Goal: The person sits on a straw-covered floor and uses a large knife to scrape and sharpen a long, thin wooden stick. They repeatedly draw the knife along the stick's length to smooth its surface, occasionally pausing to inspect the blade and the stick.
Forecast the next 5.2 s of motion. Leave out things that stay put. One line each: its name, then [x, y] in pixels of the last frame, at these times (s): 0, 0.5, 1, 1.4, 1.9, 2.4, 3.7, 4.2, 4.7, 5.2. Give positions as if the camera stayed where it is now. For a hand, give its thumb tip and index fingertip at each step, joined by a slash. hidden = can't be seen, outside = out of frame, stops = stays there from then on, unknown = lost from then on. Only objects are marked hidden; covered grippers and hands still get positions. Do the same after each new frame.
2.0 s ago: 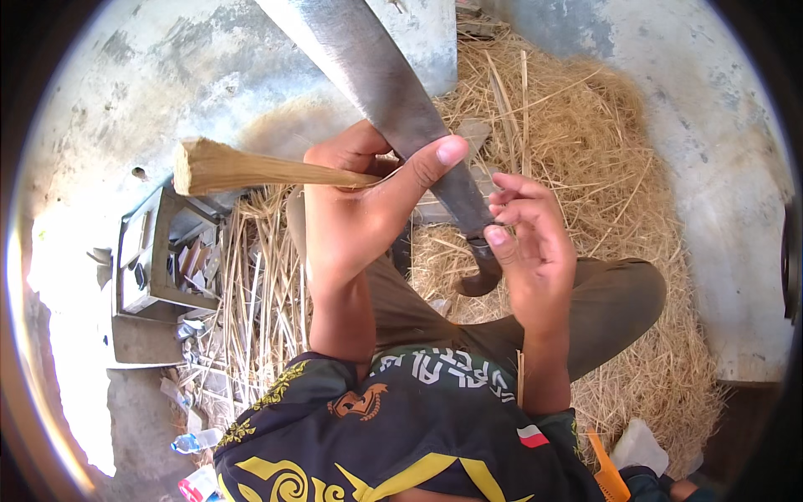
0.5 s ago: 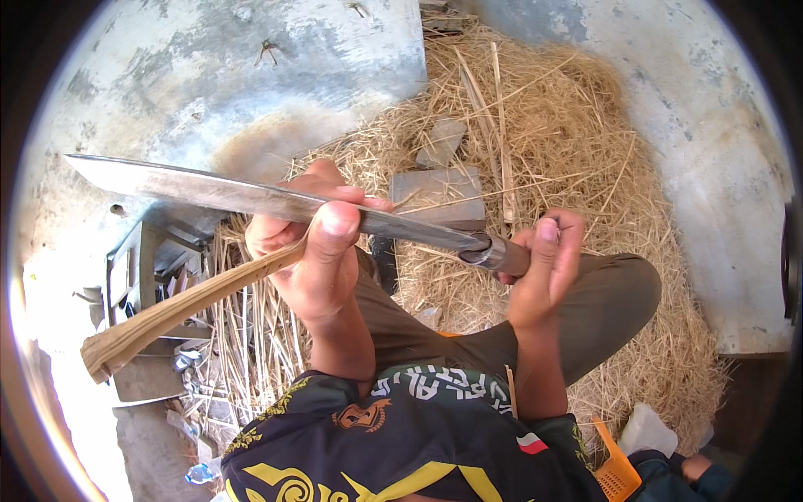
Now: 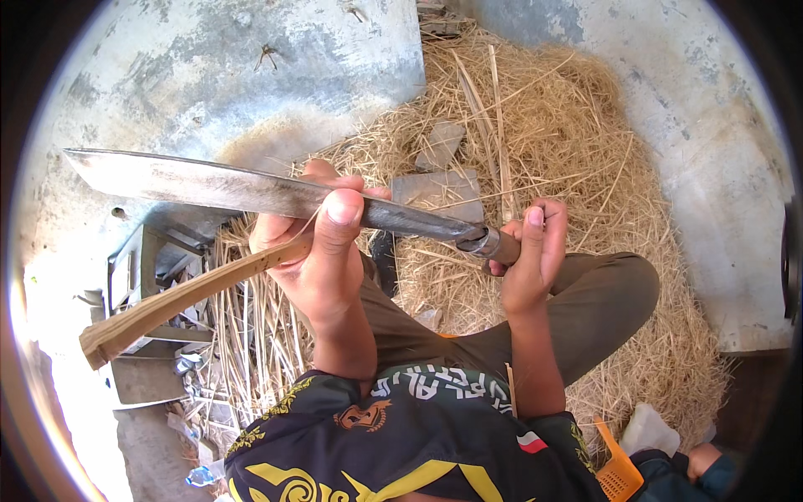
large steel machete with wooden handle: [295, 198] [323, 155] [366, 146] [363, 154] [326, 165] [321, 162] [336, 161] [462, 121] [529, 94] [552, 107]
long thin wooden stick: [295, 248] [326, 217] [344, 230] [337, 237] [312, 236] [310, 236] [301, 242] [419, 158] [495, 122] [520, 147]
small black wedge piece: hidden hidden [483, 219] [467, 235] [480, 249] [544, 306] [495, 234] [594, 232] [618, 214] [580, 223]
left hand: [345, 202]/[344, 182] [372, 167]/[369, 156] [424, 178]/[408, 181] [415, 177]/[405, 189] [365, 166]/[364, 169] [361, 169]/[360, 172] [343, 162]/[346, 172] [474, 118]/[467, 139] [565, 127]/[545, 140] [579, 151]/[561, 158]
right hand: [539, 211]/[525, 214] [517, 207]/[504, 213] [490, 227]/[492, 205] [483, 238]/[480, 220] [499, 248]/[496, 234] [561, 306]/[570, 288] [502, 235]/[501, 228] [602, 242]/[601, 233] [625, 222]/[625, 212] [595, 223]/[594, 216]

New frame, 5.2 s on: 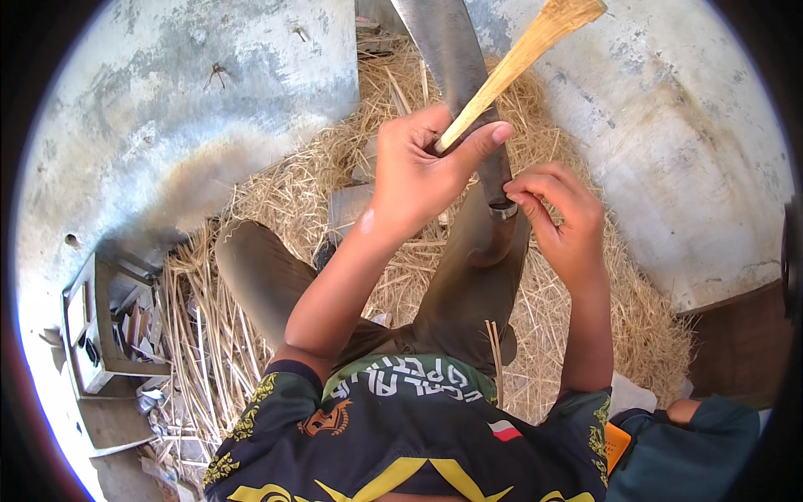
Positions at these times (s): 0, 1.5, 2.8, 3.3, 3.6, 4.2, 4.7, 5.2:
large steel machete with wooden handle: [474, 100] [439, 98] [470, 100] [471, 104] [470, 100] [475, 105] [461, 106] [468, 109]
long thin wooden stick: [449, 136] [427, 137] [453, 149] stops
left hand: [498, 133]/[484, 141] [478, 123]/[457, 146] [497, 134]/[483, 135] [503, 134]/[489, 130] [499, 133]/[483, 132] [500, 133]/[487, 131] [488, 131]/[475, 134] [493, 131]/[483, 131]
right hand: [520, 193]/[518, 186] [490, 185]/[481, 187] [528, 196]/[528, 184] [519, 199]/[516, 192] [525, 196]/[514, 186] [526, 202]/[522, 189] [515, 195]/[516, 185] [521, 197]/[509, 177]

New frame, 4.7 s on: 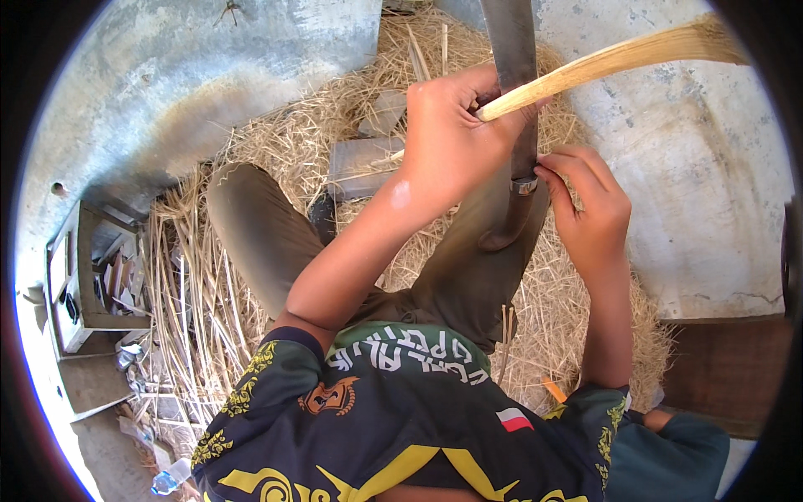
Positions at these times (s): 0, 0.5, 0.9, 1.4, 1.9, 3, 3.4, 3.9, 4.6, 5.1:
large steel machete with wooden handle: [517, 69] [524, 74] [518, 79] [514, 83] [509, 71] [498, 81] [485, 60] [500, 83] [470, 84] [426, 119]
long thin wooden stick: [496, 109] [497, 112] [496, 116] [493, 121] [483, 77] [475, 98] [485, 110] [499, 129] [423, 49] [248, 44]
left hand: [542, 101]/[525, 101] [547, 102]/[534, 100] [540, 107]/[524, 105] [543, 117]/[527, 116] [534, 84]/[521, 86] [534, 99]/[514, 107] [544, 105]/[527, 102] [546, 124]/[537, 112] [497, 59]/[468, 83] [176, 37]/[251, 50]
right hand: [550, 173]/[555, 163] [556, 176]/[551, 153] [547, 197]/[539, 175] [526, 184]/[501, 192] [569, 166]/[522, 164] [557, 174]/[516, 185] [541, 171]/[526, 168] [543, 178]/[546, 159] [459, 192]/[466, 208] [400, 187]/[401, 202]

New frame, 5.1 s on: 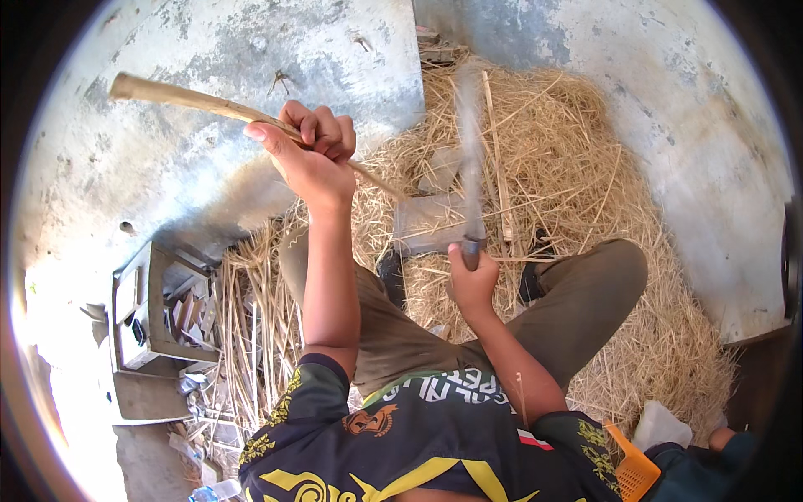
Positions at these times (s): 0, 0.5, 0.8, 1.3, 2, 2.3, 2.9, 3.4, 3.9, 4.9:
large steel machete with wooden handle: [472, 176] [451, 180] [463, 174] [431, 179] [428, 217] [428, 220] [436, 232] [451, 237] [443, 190] [421, 226]
long thin wooden stick: [299, 136] [323, 124] [306, 127] [302, 135] [302, 133] [301, 136] [301, 134] [299, 139] [297, 135] [305, 137]
left hand: [236, 134]/[303, 138] [277, 114]/[325, 129] [253, 106]/[292, 120] [238, 122]/[285, 130] [243, 120]/[289, 127] [246, 122]/[291, 130] [246, 121]/[295, 128] [241, 126]/[291, 130] [251, 116]/[284, 123] [276, 105]/[294, 124]
right hand: [455, 242]/[457, 256] [429, 254]/[435, 269] [447, 240]/[451, 258] [441, 246]/[447, 256] [437, 264]/[444, 274] [439, 262]/[445, 271] [440, 281]/[442, 289] [451, 275]/[457, 283] [440, 248]/[444, 260] [427, 273]/[434, 284]

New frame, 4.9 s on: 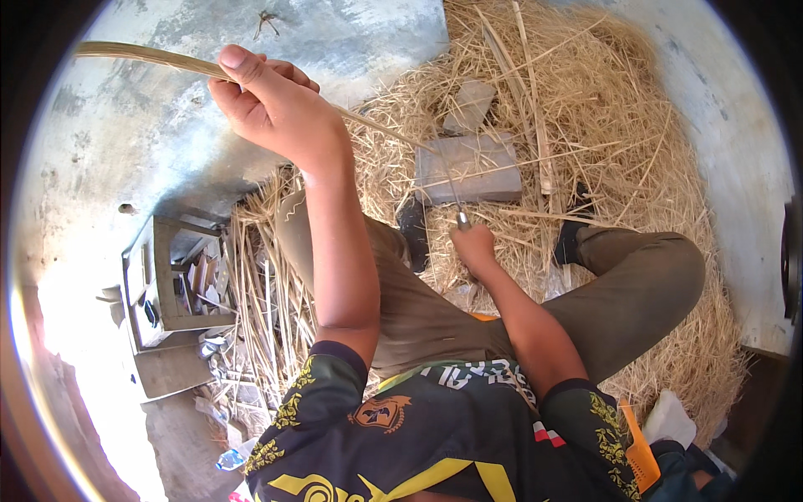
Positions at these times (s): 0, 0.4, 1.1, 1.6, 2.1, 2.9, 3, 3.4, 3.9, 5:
large steel machete with wooden handle: [449, 176] [464, 183] [453, 154] [443, 157] [448, 163] [439, 121] [447, 156] [457, 141] [421, 141] [473, 142]
long thin wooden stick: [276, 90] [276, 97] [267, 100] [262, 109] [270, 100] [267, 104] [269, 102] [267, 101] [291, 96] [252, 82]
left hand: [221, 57]/[260, 73] [180, 104]/[260, 94] [159, 127]/[244, 110] [161, 130]/[241, 112] [171, 112]/[255, 105] [175, 113]/[251, 108] [177, 109]/[254, 107] [168, 111]/[251, 105] [172, 119]/[270, 108] [172, 93]/[262, 70]
right hand: [454, 230]/[462, 243] [470, 237]/[474, 248] [459, 210]/[467, 221] [458, 215]/[466, 220] [464, 223]/[470, 230] [453, 206]/[462, 214] [459, 222]/[468, 230] [463, 208]/[471, 221] [445, 208]/[461, 228] [466, 206]/[472, 218]

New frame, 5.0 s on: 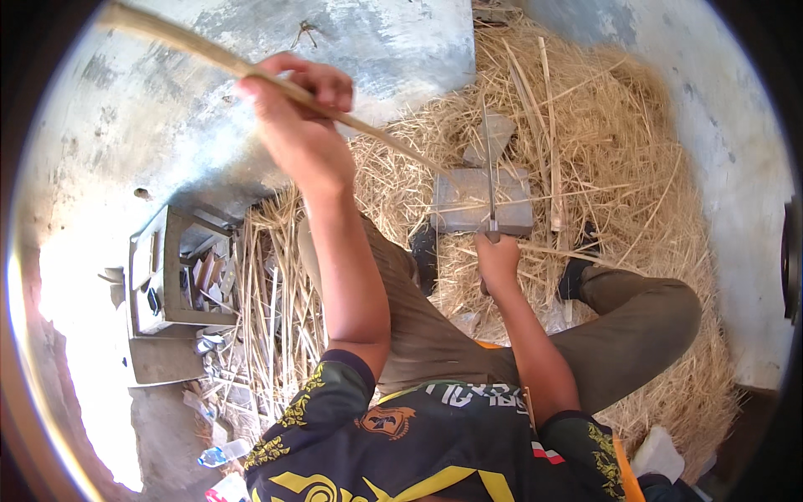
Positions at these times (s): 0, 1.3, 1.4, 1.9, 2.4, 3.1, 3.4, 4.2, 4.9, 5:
large steel machete with wooden handle: [489, 176] [429, 166] [442, 195] [494, 199] [465, 177] [482, 157] [499, 139] [476, 210] [483, 187] [496, 166]
long thin wooden stick: [305, 98] [306, 128] [301, 130] [317, 111] [434, 25] [426, 7] [439, 8] [346, 43] [348, 52] [332, 55]
left hand: [228, 93]/[314, 87] [227, 111]/[297, 128] [233, 109]/[297, 125] [251, 77]/[310, 102] outside/[428, 22] outside outside outside/[352, 15] [290, 4]/[345, 35] [274, 12]/[331, 40]
right hand: [478, 236]/[482, 248] [444, 256]/[453, 264] [449, 253]/[459, 264] [483, 240]/[485, 252] [464, 233]/[468, 252] [480, 229]/[483, 245] [469, 224]/[474, 241] [469, 253]/[471, 261] [475, 239]/[478, 253] [484, 227]/[486, 244]

